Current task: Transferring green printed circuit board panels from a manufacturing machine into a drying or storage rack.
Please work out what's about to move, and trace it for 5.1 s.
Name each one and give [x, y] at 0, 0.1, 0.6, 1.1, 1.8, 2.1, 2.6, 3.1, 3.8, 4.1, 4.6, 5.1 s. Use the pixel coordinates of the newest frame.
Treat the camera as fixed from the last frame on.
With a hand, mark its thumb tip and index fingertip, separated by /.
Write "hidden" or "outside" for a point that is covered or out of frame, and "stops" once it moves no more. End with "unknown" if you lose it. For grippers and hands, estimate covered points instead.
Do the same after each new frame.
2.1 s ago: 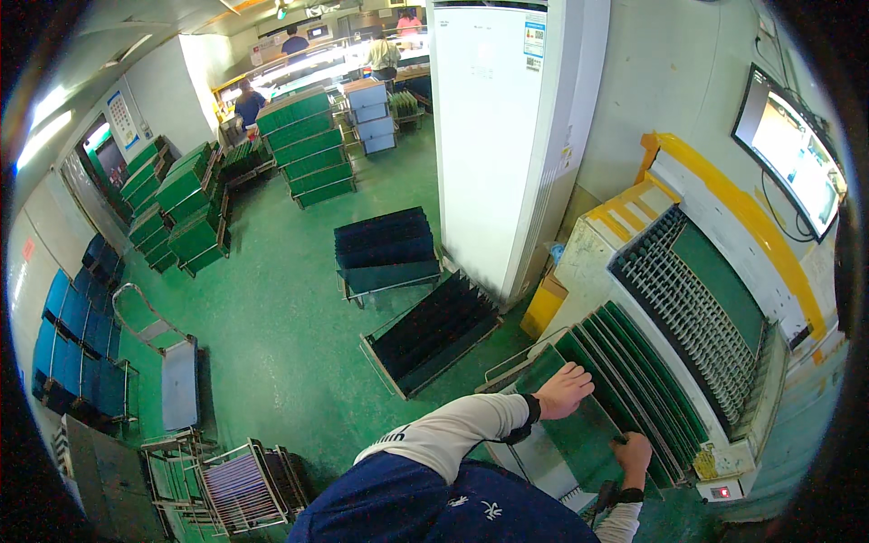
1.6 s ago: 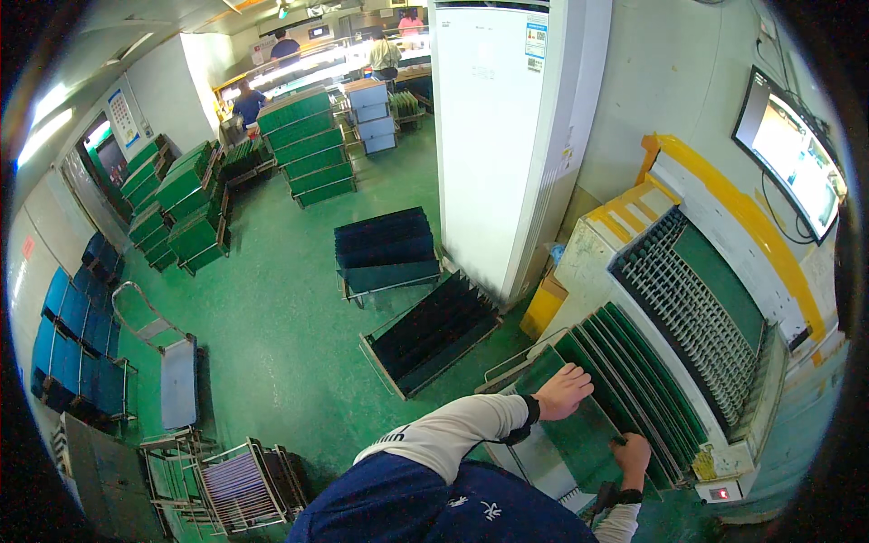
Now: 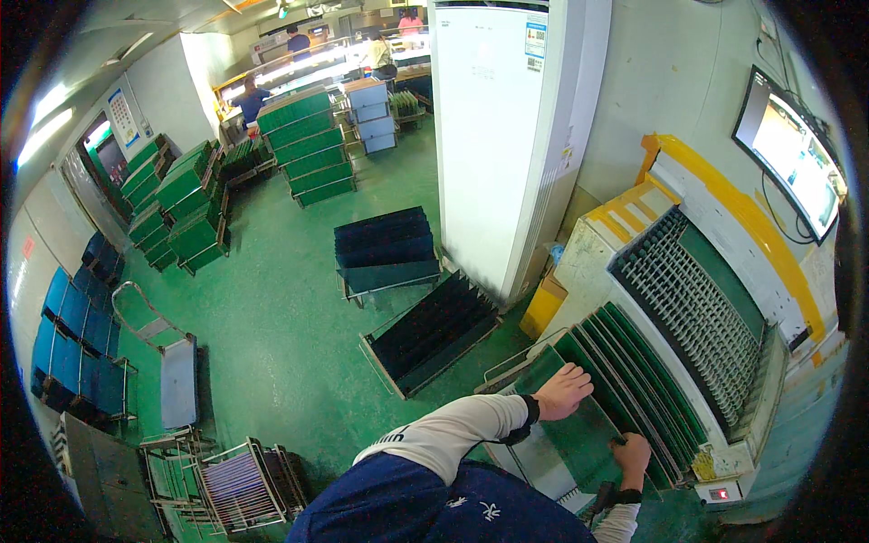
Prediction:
green circuit board panel: [576, 426] [576, 426] [576, 427] [575, 428] [574, 430] [579, 435] [614, 420] [714, 353] [722, 340] [722, 324] [720, 318] [718, 316]
right hand: [611, 446]/[622, 441] [611, 446]/[622, 441] [611, 447]/[622, 442] [611, 447]/[621, 443] [609, 447]/[620, 443] [614, 447]/[625, 442] [627, 440]/[637, 437] [743, 446]/[744, 440] [706, 379]/[704, 379] [696, 354]/[690, 358] [684, 350]/[690, 343] [686, 349]/[696, 339]

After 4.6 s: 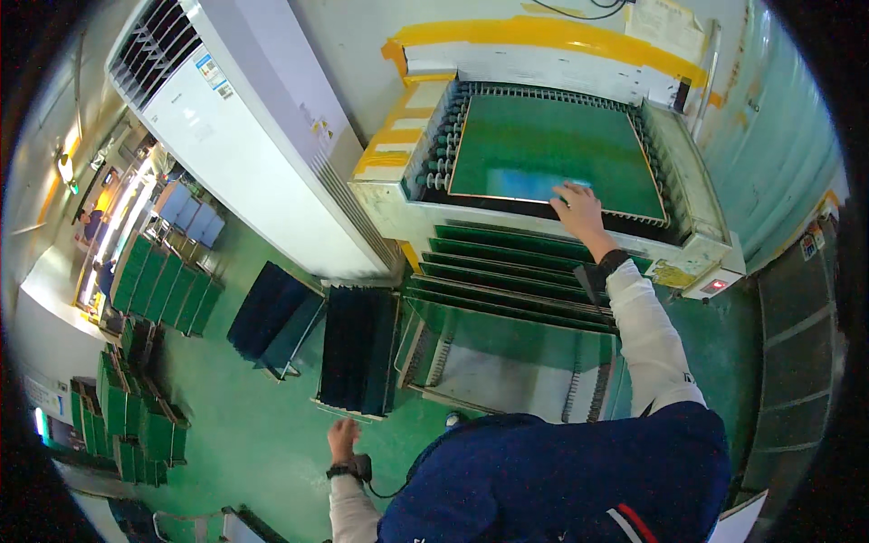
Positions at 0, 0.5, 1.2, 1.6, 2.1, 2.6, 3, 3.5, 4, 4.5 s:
green circuit board panel: [554, 153] [544, 159] [361, 251] stops
green circuit board panel: [509, 337] [509, 337] [490, 351] [497, 363] [494, 368] [495, 370] [496, 368] stops
left hand: [350, 418]/[353, 421] [424, 321]/[419, 305] [489, 328]/[486, 315] [489, 330]/[488, 324] [487, 333]/[485, 328] [486, 336]/[483, 333] [489, 334]/[485, 328] [495, 329]/[486, 324] stops
right hand: [554, 203]/[557, 190] [555, 200]/[560, 182] [546, 335]/[540, 318] [543, 340]/[548, 325] [543, 337]/[551, 326] stops

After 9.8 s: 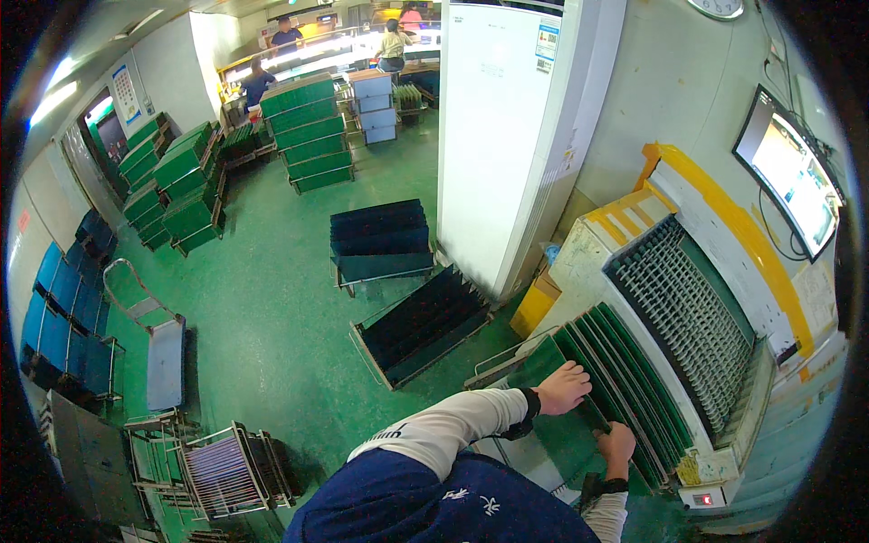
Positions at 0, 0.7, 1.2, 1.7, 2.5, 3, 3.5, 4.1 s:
green circuit board panel: [566, 426] [568, 426] [565, 427] [565, 427] [569, 416] [562, 407] [568, 407] [690, 375]
left hand: [581, 401]/[582, 394] [579, 398]/[583, 393] [590, 402]/[582, 395] [591, 401]/[580, 396] [586, 383]/[588, 368] [400, 374]/[395, 381] [339, 409]/[337, 412] [433, 402]/[432, 408]
right hand: [597, 434]/[607, 430] [598, 434]/[609, 431] [596, 435]/[607, 431] [595, 434]/[607, 431] [606, 428]/[616, 424] [604, 430]/[618, 421] [617, 433]/[624, 426] [739, 468]/[743, 459]

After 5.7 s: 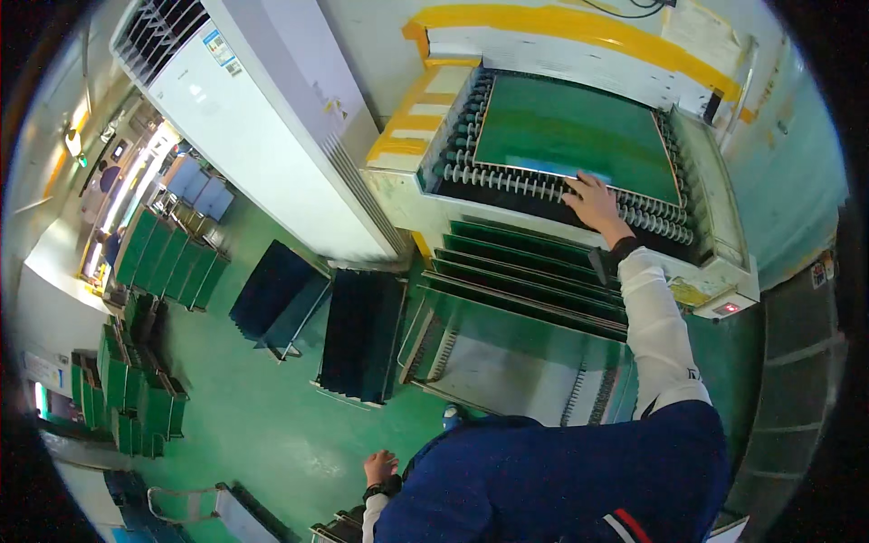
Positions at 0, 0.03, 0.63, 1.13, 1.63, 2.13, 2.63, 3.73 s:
green circuit board panel: [577, 133] [580, 132] [581, 120] stops
left hand: [383, 450]/[385, 452] [383, 450]/[386, 453] [397, 474]/[394, 474] [393, 440]/[396, 440] [395, 432]/[399, 433] [395, 449]/[400, 449] [390, 448]/[394, 450] [385, 437]/[390, 442]
right hand: [567, 198]/[570, 180] [567, 196]/[570, 178] [572, 168]/[575, 151] [546, 294]/[536, 278] [542, 325]/[538, 304] [547, 320]/[554, 300] [552, 317]/[555, 300] [564, 311]/[569, 292]

